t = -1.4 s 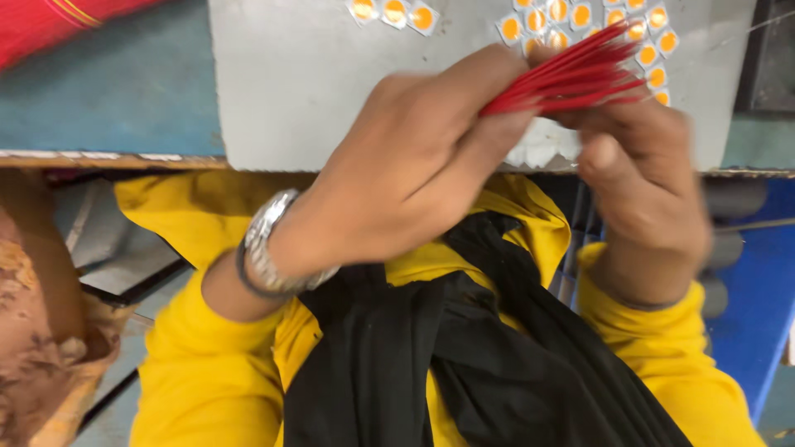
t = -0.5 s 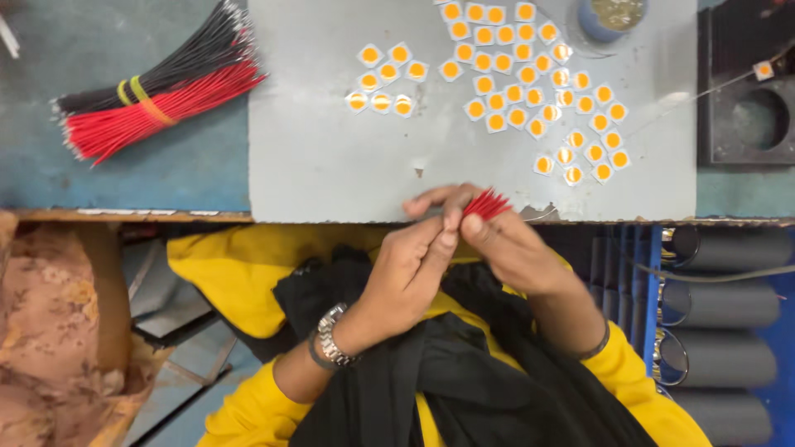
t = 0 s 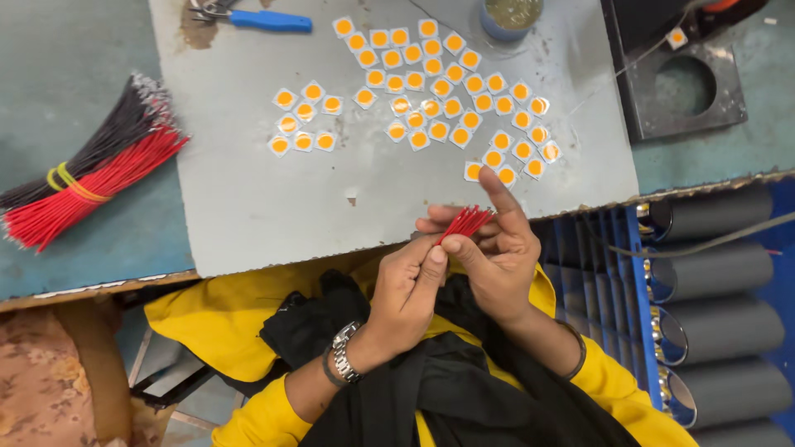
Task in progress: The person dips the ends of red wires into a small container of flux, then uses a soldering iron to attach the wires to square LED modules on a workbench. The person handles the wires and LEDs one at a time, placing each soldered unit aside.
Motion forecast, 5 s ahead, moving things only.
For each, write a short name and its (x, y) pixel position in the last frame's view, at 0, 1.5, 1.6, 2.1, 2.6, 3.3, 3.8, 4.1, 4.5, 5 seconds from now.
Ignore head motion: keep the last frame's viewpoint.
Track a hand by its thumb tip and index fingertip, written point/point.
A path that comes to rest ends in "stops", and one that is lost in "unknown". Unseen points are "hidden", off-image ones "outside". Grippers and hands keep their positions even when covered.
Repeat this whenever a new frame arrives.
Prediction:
small bunch of red wires: (455, 231) (434, 235) (437, 237) (435, 233) (439, 166) (348, 138) (354, 111) (357, 96) (362, 68) (347, 112)
small blue flux container: (511, 16) (511, 16) (511, 16) hidden hidden hidden hidden hidden outside (448, 73)
left hand: (439, 248)/(458, 245) (432, 244)/(448, 248) (435, 247)/(448, 259) (435, 246)/(438, 252) (433, 188)/(426, 198) unknown
right hand: (449, 242)/(480, 173) (453, 230)/(461, 177) (454, 230)/(459, 179) (443, 226)/(444, 181) (464, 148)/(458, 140) (566, 43)/(593, 61) unknown

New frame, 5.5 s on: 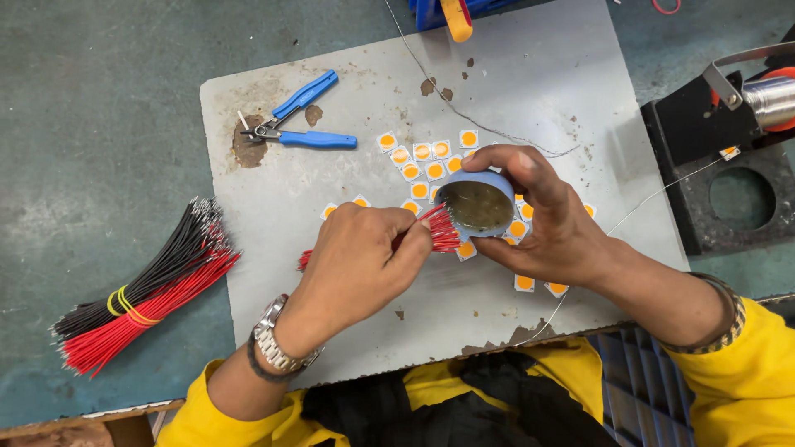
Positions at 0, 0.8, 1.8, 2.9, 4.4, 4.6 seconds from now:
small blue flux container: (476, 205) (462, 218) (462, 217) (472, 201) (469, 207) (466, 213)
left hand: (422, 227)/(404, 255) (428, 229)/(407, 255) (430, 228)/(413, 254) (418, 230)/(396, 251) (426, 239)/(417, 230) (421, 237)/(408, 234)
right hand: (472, 235)/(514, 159) (464, 249)/(484, 190) (464, 249)/(494, 181) (471, 236)/(509, 155) (472, 236)/(516, 157) (470, 244)/(510, 163)

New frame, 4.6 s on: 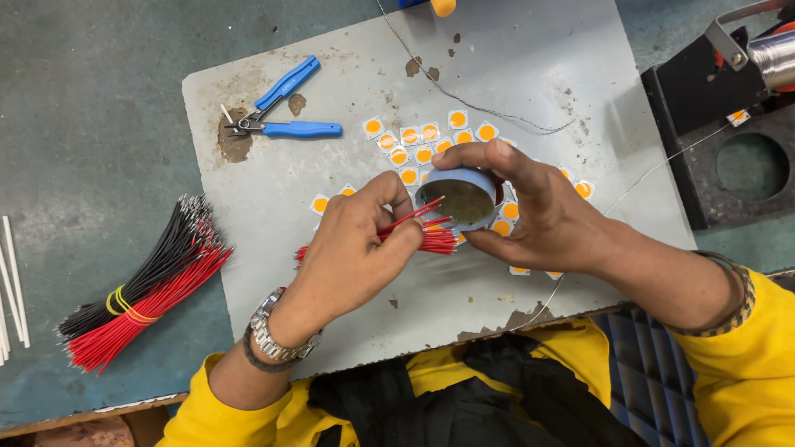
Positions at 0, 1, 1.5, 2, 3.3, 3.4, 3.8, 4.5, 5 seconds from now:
small bunch of red wires: (385, 240) (383, 226) (383, 226) (385, 227) (383, 222) stops
small blue flux container: (457, 200) (466, 182) (465, 185) (460, 193) (463, 187) (463, 187) (462, 194) (455, 202) (462, 187)
left hand: (412, 227)/(399, 225) (413, 212)/(407, 211) (408, 216)/(394, 220) (411, 217)/(387, 221) (412, 209)/(403, 215) (408, 209)/(400, 216) stops
right hand: (463, 231)/(493, 149) (466, 219)/(508, 124) (465, 221)/(504, 125) (463, 224)/(496, 136) (462, 221)/(499, 127) (462, 221)/(499, 128) (467, 226)/(497, 139) (461, 227)/(489, 156) (464, 219)/(499, 135)

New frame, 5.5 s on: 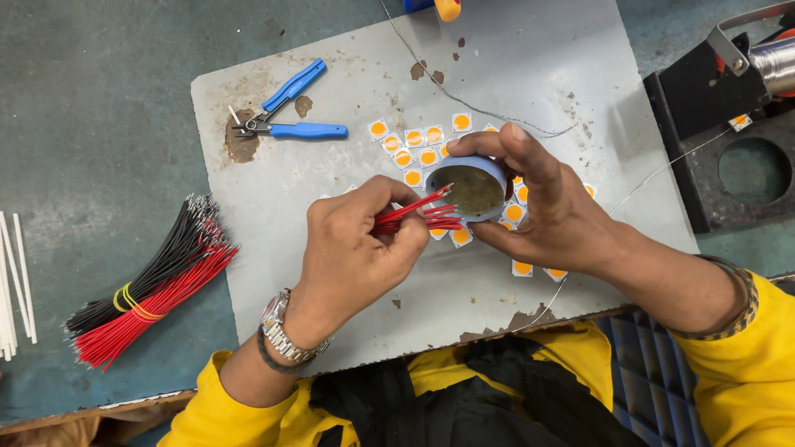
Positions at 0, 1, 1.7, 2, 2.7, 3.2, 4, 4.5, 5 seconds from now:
small blue flux container: (467, 189) (470, 188) (465, 202) (460, 205) (464, 193) stops
left hand: (414, 214)/(407, 203) (406, 207)/(399, 211) (404, 220)/(390, 226) (408, 224)/(389, 230) (396, 220)/(385, 226) (403, 220)/(394, 216) (414, 218)/(407, 210) (419, 213)/(410, 207) (405, 214)/(404, 208)
right hand: (464, 224)/(510, 133) (468, 222)/(515, 132) (467, 232)/(495, 154) (462, 233)/(493, 168) (467, 223)/(498, 145) (469, 228)/(504, 145) (469, 227)/(507, 144) (468, 223)/(509, 135) (469, 224)/(510, 137)

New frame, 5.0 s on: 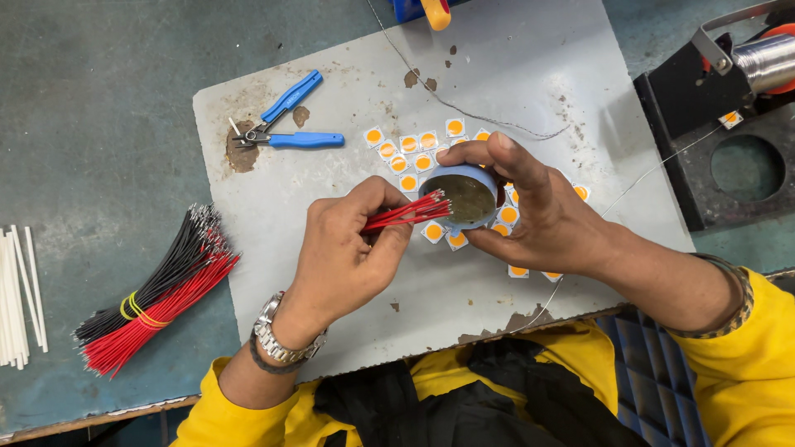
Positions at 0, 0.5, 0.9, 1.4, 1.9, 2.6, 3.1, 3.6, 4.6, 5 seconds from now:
left hand: (401, 220)/(400, 215) (400, 225)/(391, 225) (399, 227)/(394, 225) (400, 230)/(383, 232) (403, 229)/(388, 232) (403, 226)/(390, 228) (400, 224)/(383, 229) (406, 227)/(390, 225) (399, 222)/(394, 211) (403, 224)/(386, 220)
right hand: (466, 229)/(498, 144) (466, 232)/(499, 144) (466, 232)/(499, 144) (462, 236)/(460, 157) (459, 238)/(485, 175) (464, 232)/(492, 148) (463, 234)/(492, 152) (457, 235)/(479, 155) (462, 232)/(488, 149) (460, 231)/(486, 149)

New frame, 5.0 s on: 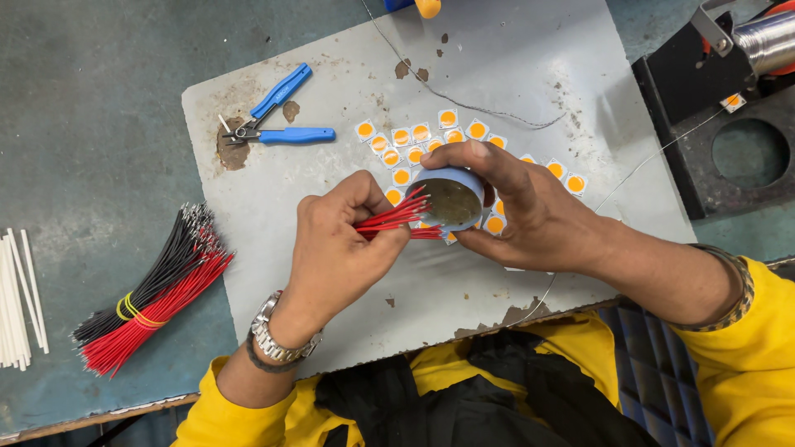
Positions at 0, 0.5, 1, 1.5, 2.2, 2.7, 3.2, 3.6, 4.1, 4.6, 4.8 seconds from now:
left hand: (397, 223)/(379, 220) (395, 223)/(381, 220) (393, 222)/(390, 207) (395, 219)/(392, 214) (397, 219)/(388, 218) (402, 224)/(390, 225) (402, 224)/(392, 221) (405, 224)/(394, 222) (409, 229)/(398, 224) stops
right hand: (455, 229)/(474, 149) (458, 218)/(484, 129) (459, 222)/(483, 132) (462, 226)/(485, 136) (461, 224)/(485, 138) (456, 232)/(469, 158) (458, 227)/(477, 142) (460, 232)/(473, 151) (461, 233)/(469, 158) (454, 233)/(469, 151) (459, 230)/(472, 143)

